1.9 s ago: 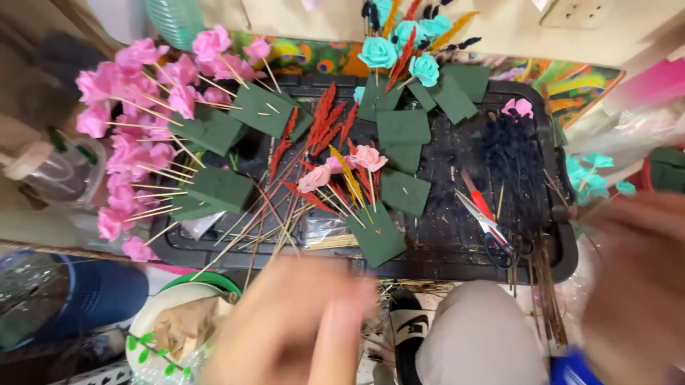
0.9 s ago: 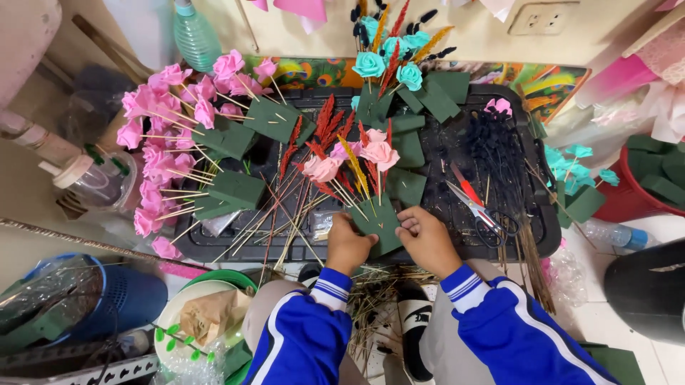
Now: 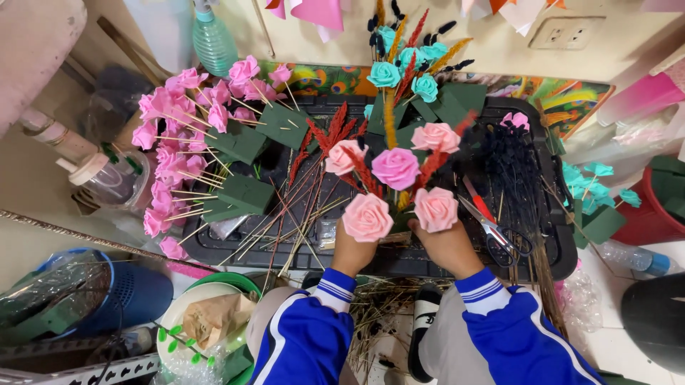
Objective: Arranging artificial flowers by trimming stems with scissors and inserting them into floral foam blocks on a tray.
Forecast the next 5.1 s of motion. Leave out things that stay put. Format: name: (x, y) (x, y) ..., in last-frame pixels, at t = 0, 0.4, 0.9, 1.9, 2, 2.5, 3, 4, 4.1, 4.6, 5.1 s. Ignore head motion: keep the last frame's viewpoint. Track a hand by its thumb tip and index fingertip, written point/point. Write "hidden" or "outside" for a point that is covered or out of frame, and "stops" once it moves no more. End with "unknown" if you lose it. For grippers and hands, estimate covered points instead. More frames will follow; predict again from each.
pink rose arrangement in green foam block: (394, 185) (383, 185) (341, 183) stops
left hand: (390, 220)/(372, 210) (368, 214)/(349, 195) (350, 221)/(338, 211) (388, 214)/(380, 199) (394, 214)/(387, 199) (401, 220)/(398, 205) (442, 257)/(442, 241) (495, 288)/(491, 285) (491, 285)/(486, 284) (488, 273)/(478, 274) (475, 276)/(483, 280)
right hand: (409, 222)/(424, 211) (412, 220)/(416, 216) (555, 224)/(559, 220) (533, 243)/(543, 233) (531, 242)/(539, 232) (572, 230)/(574, 219) (534, 270)/(550, 259) (505, 257)/(518, 253) (512, 253)/(524, 254) (507, 235)/(510, 236) (515, 232)/(522, 237)

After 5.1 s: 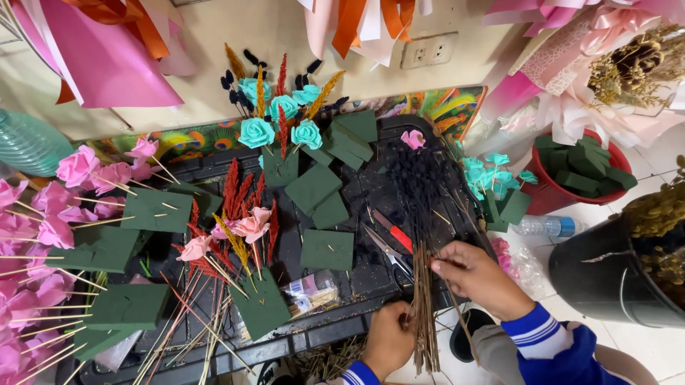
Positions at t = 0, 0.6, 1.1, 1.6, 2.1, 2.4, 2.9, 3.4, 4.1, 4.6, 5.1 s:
dark-handled scissors: (395, 259) (395, 259) (395, 259) (395, 259) (395, 259) (395, 259) (390, 256) (391, 273) (397, 312) stops
large bundle of black dried stems: (421, 232) (414, 233) (414, 230) (415, 228) (407, 220) (421, 210) (414, 210) stops
small bunch of black dried stems: hidden hidden hidden (403, 180) (354, 192) (349, 188) (344, 188) (346, 184) (365, 181) (369, 184) (373, 184)
left hand: (410, 321)/(418, 323) (419, 319)/(415, 296) (410, 300)/(413, 284) (400, 278)/(408, 272) (362, 266)/(362, 263) (355, 269)/(356, 265) (350, 270)/(353, 265) (350, 267)/(351, 264) (361, 268)/(362, 261) stops
right hand: (433, 265)/(441, 269) (414, 289)/(424, 291) (414, 327)/(417, 324) (410, 306)/(425, 306) (397, 309)/(395, 296) (421, 286)/(428, 281) (411, 277)/(412, 261) (398, 295)/(398, 270) (397, 319)/(386, 309) stops

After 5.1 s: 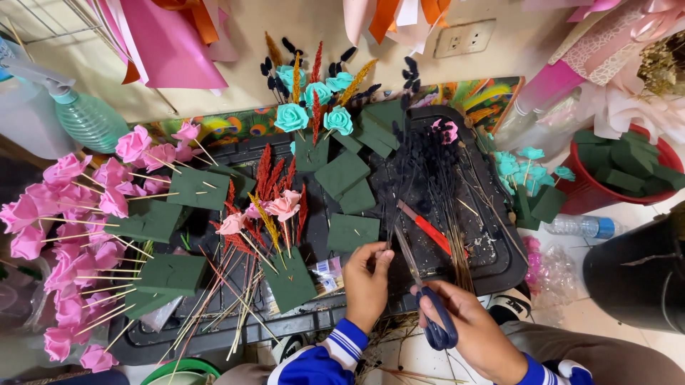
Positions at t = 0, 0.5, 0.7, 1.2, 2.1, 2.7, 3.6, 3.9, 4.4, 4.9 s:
dark-handled scissors: (421, 289) (423, 292) (424, 292) (417, 294) (417, 296) (415, 296) (419, 296) (419, 293) (420, 296) (442, 268)
small bunch of black dried stems: (401, 169) (400, 169) (379, 169) (382, 169) (375, 170) (380, 176) (384, 176) (384, 177) (387, 178) (362, 183)
left hand: (388, 252)/(388, 246) (388, 251)/(389, 246) (381, 248)/(385, 244) (383, 248)/(386, 241) (379, 246)/(373, 237) (376, 248)/(370, 244) (378, 246)/(372, 251) (381, 246)/(373, 249) (380, 246)/(371, 246) (376, 247)/(371, 243)
right hand: (423, 298)/(408, 291) (419, 307)/(409, 296) (422, 301)/(411, 296) (414, 309)/(408, 302) (415, 306)/(406, 305) (415, 305)/(404, 305) (421, 298)/(403, 303) (423, 297)/(404, 302) (415, 306)/(407, 301) (443, 294)/(445, 270)

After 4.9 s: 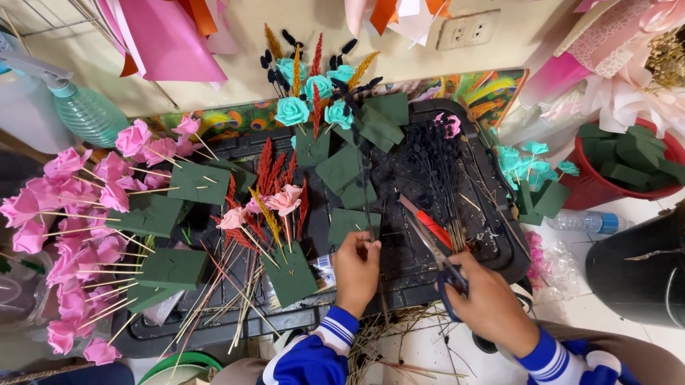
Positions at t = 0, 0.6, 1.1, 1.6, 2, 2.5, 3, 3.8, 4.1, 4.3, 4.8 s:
pink rose arrangement in green foam block: (277, 240) (277, 240) (276, 238) (299, 235) (329, 214) (374, 212) (379, 214) (389, 217) (389, 217) (387, 217) (384, 215)
dark-handled scissors: (442, 263) (411, 272) (403, 288) (403, 288) (403, 288) (403, 288) (403, 288) hidden hidden hidden hidden
small bunch of black dried stems: (363, 178) (363, 190) (363, 199) (363, 199) hidden hidden hidden hidden hidden hidden hidden
short black bunny-tail sprig: hidden hidden hidden (399, 204) (408, 219) (417, 241) (411, 235) (414, 236) (413, 237) (411, 236) (408, 242)
left hand: (376, 242)/(372, 238) (371, 254)/(358, 243) (303, 271)/(262, 268) (313, 281)/(296, 266) (344, 266)/(324, 240) (387, 264)/(368, 239) (390, 265)/(373, 238) (394, 268)/(372, 231) stops
right hand: (444, 289)/(446, 265) (428, 291)/(419, 265) (407, 250)/(407, 224) (409, 224)/(410, 219) (410, 242)/(419, 229) (403, 256)/(405, 250) (401, 248)/(399, 248) (409, 244)/(408, 245) (409, 246)/(413, 251) (408, 247)/(404, 246) (403, 246)/(405, 246)

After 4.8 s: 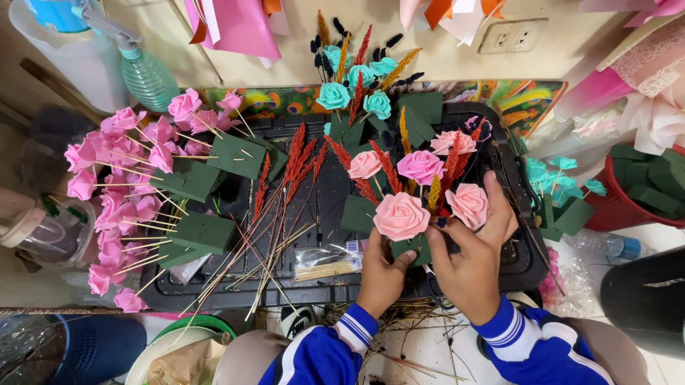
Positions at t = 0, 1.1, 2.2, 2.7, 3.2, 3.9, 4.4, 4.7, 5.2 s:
pink rose arrangement in green foam block: (414, 200) (418, 202) (414, 199) (423, 204) (426, 206) (431, 208) stops
short black bunny-tail sprig: (439, 224) hidden (452, 231) (460, 218) (456, 217) hidden hidden hidden hidden
left hand: (416, 251)/(398, 214) (418, 251)/(403, 221) (414, 252)/(401, 228) (417, 254)/(405, 231) stops
right hand: (435, 226)/(436, 227) (431, 229)/(428, 221) (436, 230)/(432, 233) (448, 223)/(441, 226) (447, 222)/(438, 218) (434, 226)/(430, 215) (433, 227)/(432, 209) (433, 228)/(440, 220) (430, 228)/(444, 219)

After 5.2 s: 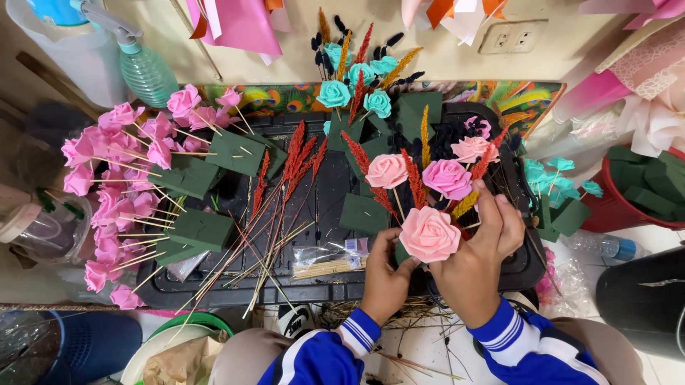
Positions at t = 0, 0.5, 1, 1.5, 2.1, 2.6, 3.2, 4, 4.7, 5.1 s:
pink rose arrangement in green foam block: (435, 209) (434, 208) (428, 204) (399, 195) (389, 181) (310, 161) (294, 161) (310, 156) (395, 174) (410, 185)
left hand: (418, 257)/(409, 233) (419, 257)/(409, 233) (418, 256)/(408, 231) (404, 245)/(383, 209) (390, 235)/(372, 209) (328, 214)/(310, 196) (310, 214)/(292, 198) (326, 209)/(307, 190) (397, 230)/(379, 200) (408, 236)/(393, 209)
right hand: (429, 228)/(444, 219) (433, 228)/(439, 217) (436, 227)/(438, 223) (510, 225)/(515, 210) (500, 229)/(504, 218) (425, 246)/(427, 242) (419, 244)/(426, 245) (433, 182)/(433, 176) (455, 228)/(452, 228) (454, 215)/(455, 209)

